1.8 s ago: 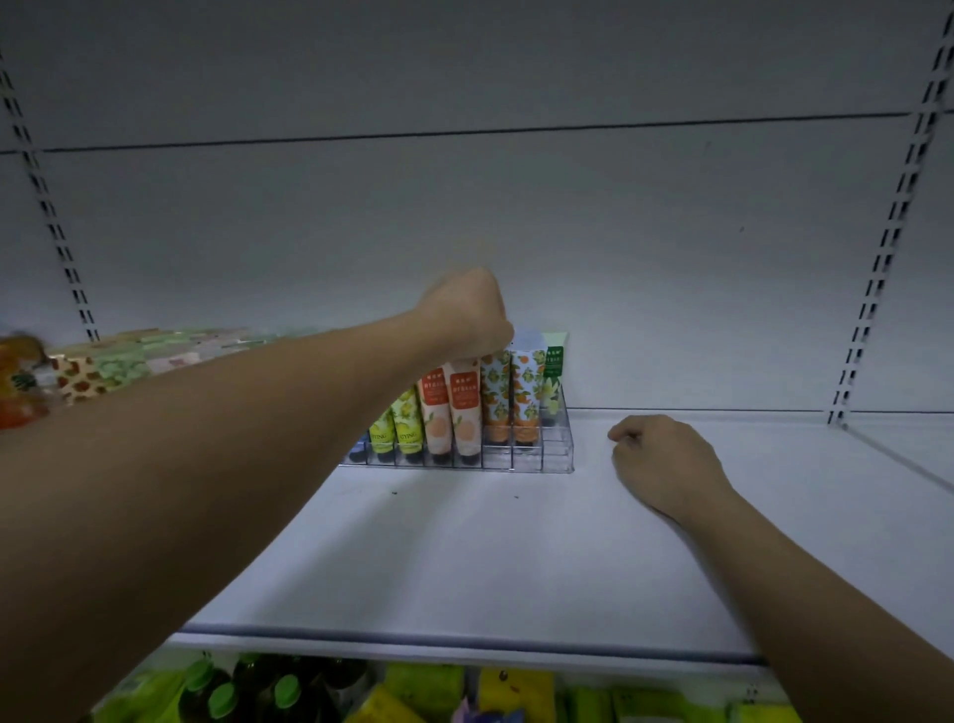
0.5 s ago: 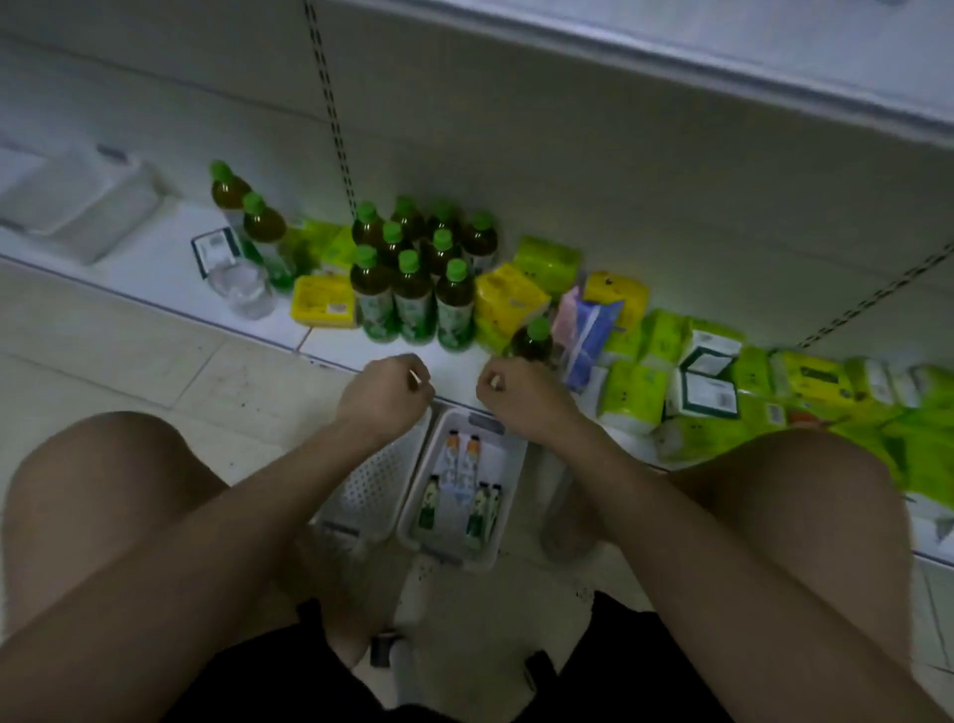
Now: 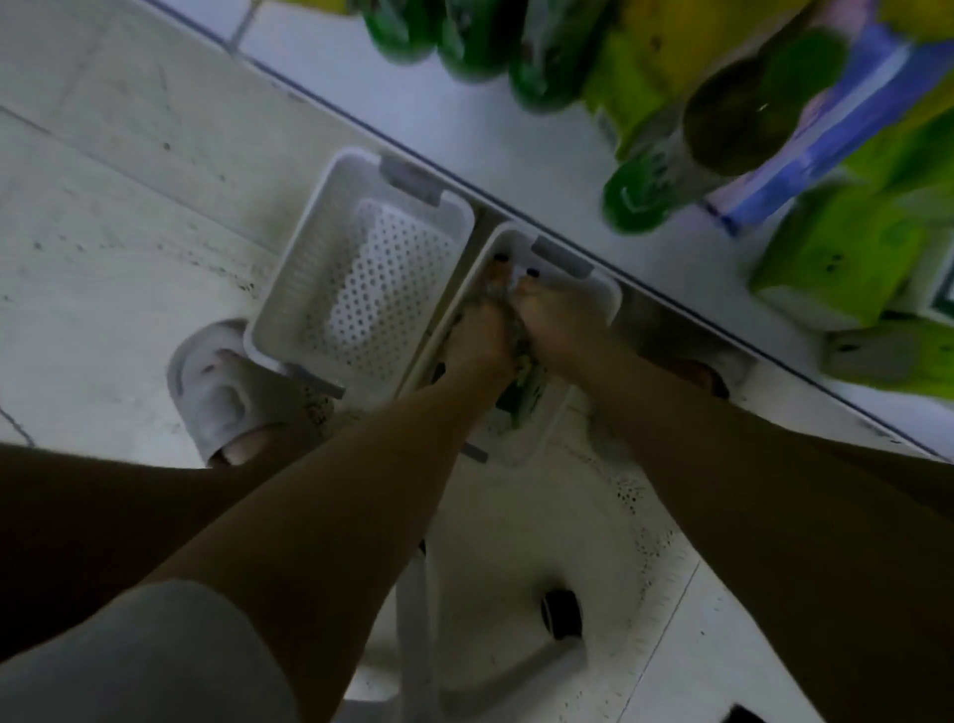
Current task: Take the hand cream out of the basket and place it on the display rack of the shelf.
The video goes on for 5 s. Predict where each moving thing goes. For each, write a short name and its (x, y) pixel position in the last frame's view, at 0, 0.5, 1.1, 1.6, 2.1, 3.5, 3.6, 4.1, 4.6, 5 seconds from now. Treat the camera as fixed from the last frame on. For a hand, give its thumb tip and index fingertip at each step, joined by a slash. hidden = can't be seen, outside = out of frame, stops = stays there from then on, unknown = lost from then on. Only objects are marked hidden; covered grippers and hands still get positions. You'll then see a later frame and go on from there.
orange-print hand cream tube: (526, 331) (511, 295) (654, 197) hidden hidden hidden hidden hidden hidden hidden

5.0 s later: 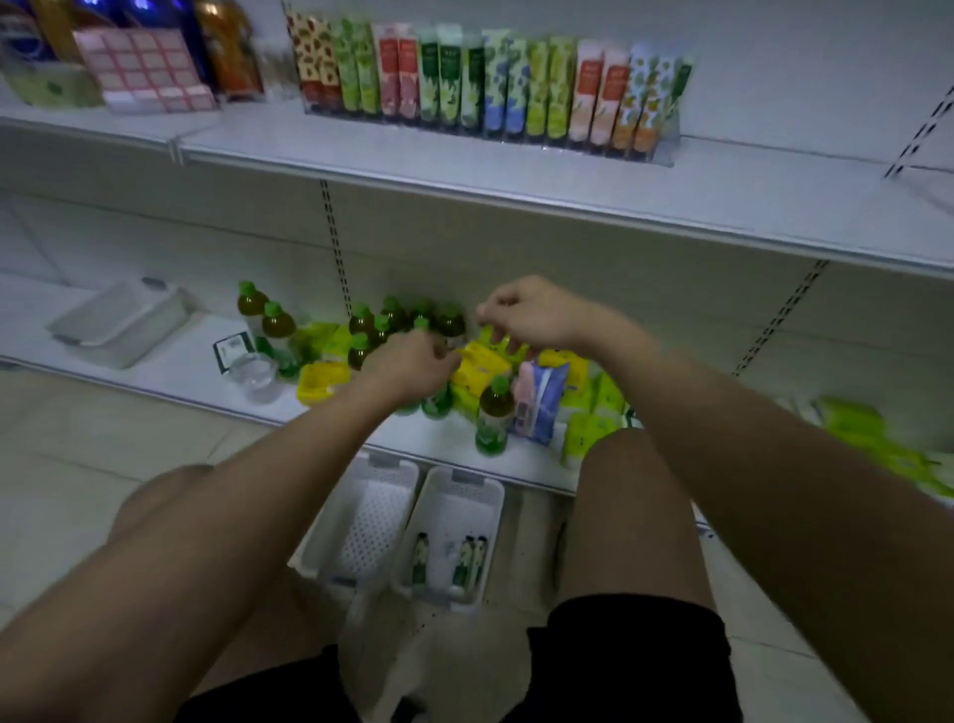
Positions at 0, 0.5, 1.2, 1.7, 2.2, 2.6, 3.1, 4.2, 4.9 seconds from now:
green floral hand cream tube: (420, 559) (426, 553) (433, 546) (446, 535) (436, 463) (444, 358) (509, 126) outside (716, 12)
green floral hand cream tube: (464, 562) (464, 562) (463, 555) (462, 550) (461, 465) (481, 364) (587, 134) (705, 50) (673, 114)
left hand: (463, 353)/(446, 374) (418, 518)/(412, 520) (440, 570)/(429, 562) (452, 547)/(438, 550) (437, 458)/(434, 458) (444, 334)/(438, 344) (524, 60)/(520, 71) outside outside
right hand: (482, 309)/(484, 332) (468, 496)/(474, 507) (453, 556)/(450, 551) (474, 534)/(459, 536) (459, 454)/(455, 442) (484, 336)/(492, 355) (605, 73)/(598, 59) (729, 7)/outside (719, 105)/(727, 100)

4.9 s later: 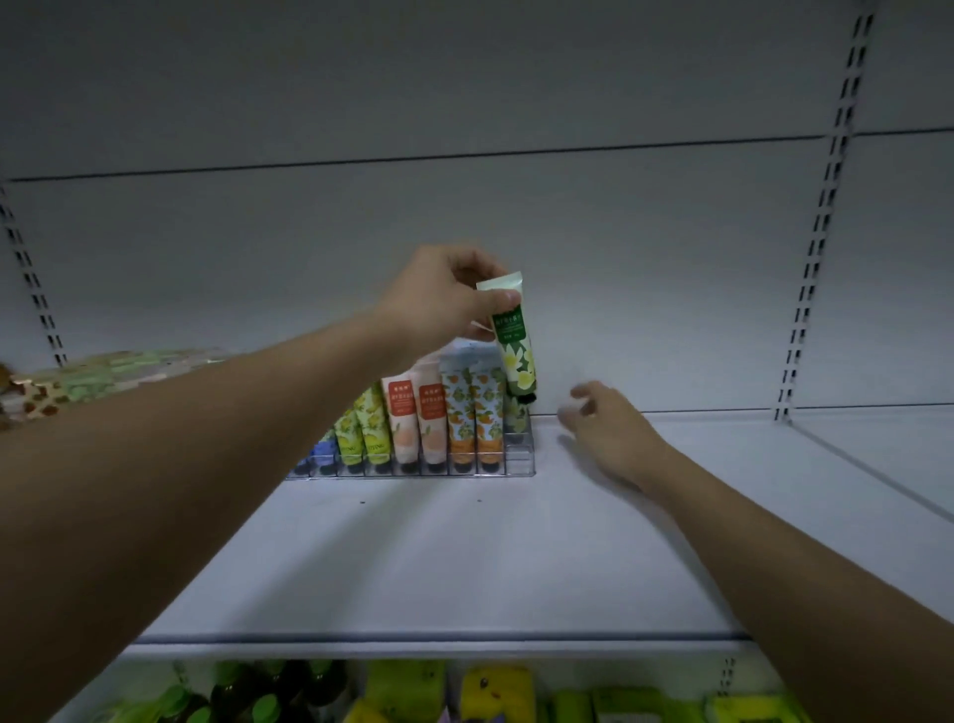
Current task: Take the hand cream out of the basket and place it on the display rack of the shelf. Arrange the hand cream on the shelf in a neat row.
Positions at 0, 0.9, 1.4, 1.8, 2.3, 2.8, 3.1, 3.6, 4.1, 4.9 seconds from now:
green floral hand cream tube: (511, 337) (512, 403) (519, 384) stops
green floral hand cream tube: outside outside outside outside outside outside outside outside outside (360, 683)
left hand: (512, 299)/(508, 288) (515, 347)/(520, 336) (410, 433)/(420, 417) outside outside outside outside outside outside (314, 605)/(341, 584)
right hand: (560, 404)/(569, 389) (567, 446)/(572, 436) (512, 478)/(516, 502) outside outside outside outside outside outside (314, 690)/(373, 635)

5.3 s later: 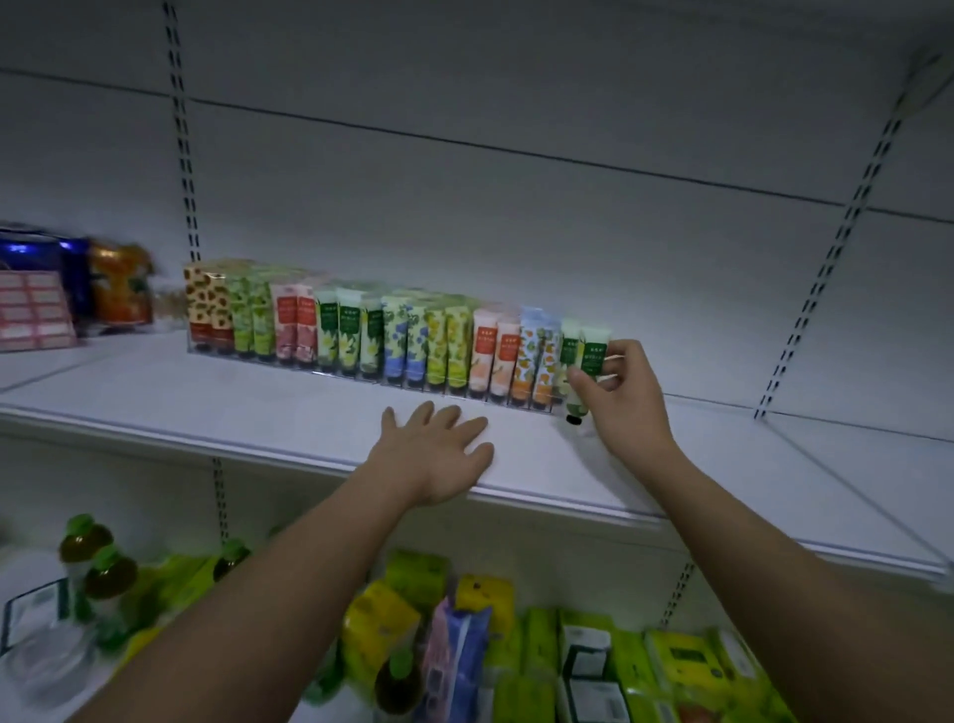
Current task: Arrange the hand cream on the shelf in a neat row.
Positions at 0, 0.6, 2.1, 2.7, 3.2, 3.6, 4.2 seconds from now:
left hand: (489, 444)/(486, 415) (490, 443)/(486, 412) (492, 259)/(499, 256) (533, 300)/(538, 300) (540, 308)/(546, 308) (547, 313)/(540, 310) (546, 312)/(535, 308)
right hand: (573, 368)/(596, 355) (566, 371)/(578, 357) (583, 254)/(583, 254) (554, 306)/(545, 305) (557, 312)/(548, 314) (591, 306)/(571, 311) (576, 315)/(562, 315)

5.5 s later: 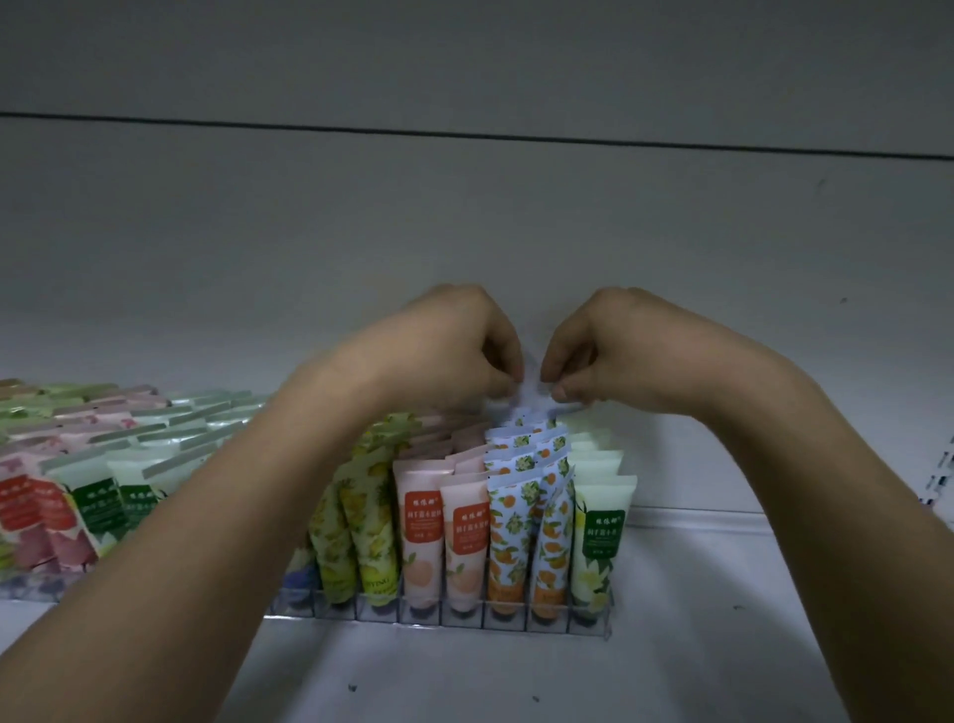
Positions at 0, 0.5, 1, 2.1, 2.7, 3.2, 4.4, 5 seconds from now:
left hand: (511, 381)/(523, 377) (517, 427)/(523, 422) (547, 422)/(548, 421) (515, 443)/(517, 447) (518, 438)/(536, 436) (514, 434)/(535, 435) (580, 478)/(565, 475) (551, 448)/(544, 448)
right hand: (556, 395)/(545, 386) (538, 430)/(540, 427) (587, 433)/(579, 429) (547, 442)/(541, 446) (580, 397)/(570, 415) (603, 456)/(592, 455) (608, 475)/(604, 462) (613, 460)/(599, 465)

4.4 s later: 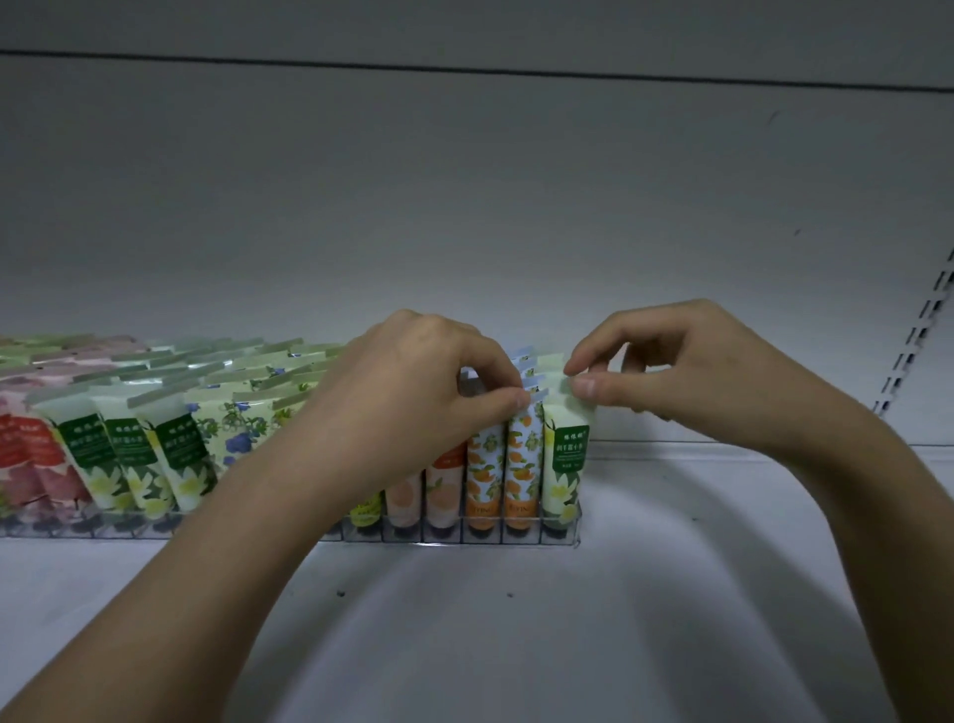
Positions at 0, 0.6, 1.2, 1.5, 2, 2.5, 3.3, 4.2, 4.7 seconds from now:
left hand: (542, 388)/(531, 391) (516, 361)/(511, 367) (404, 366)/(403, 368) (402, 389)/(405, 378) (408, 374)/(407, 376) (406, 367)/(411, 368) (410, 321)/(414, 323) (417, 344)/(431, 342) (429, 340)/(433, 336)
right hand: (569, 387)/(566, 376) (575, 377)/(563, 382) (429, 351)/(427, 352) (417, 376)/(417, 379) (416, 370)/(424, 373) (421, 365)/(434, 364) (444, 335)/(443, 339) (436, 333)/(435, 344) (469, 345)/(448, 352)

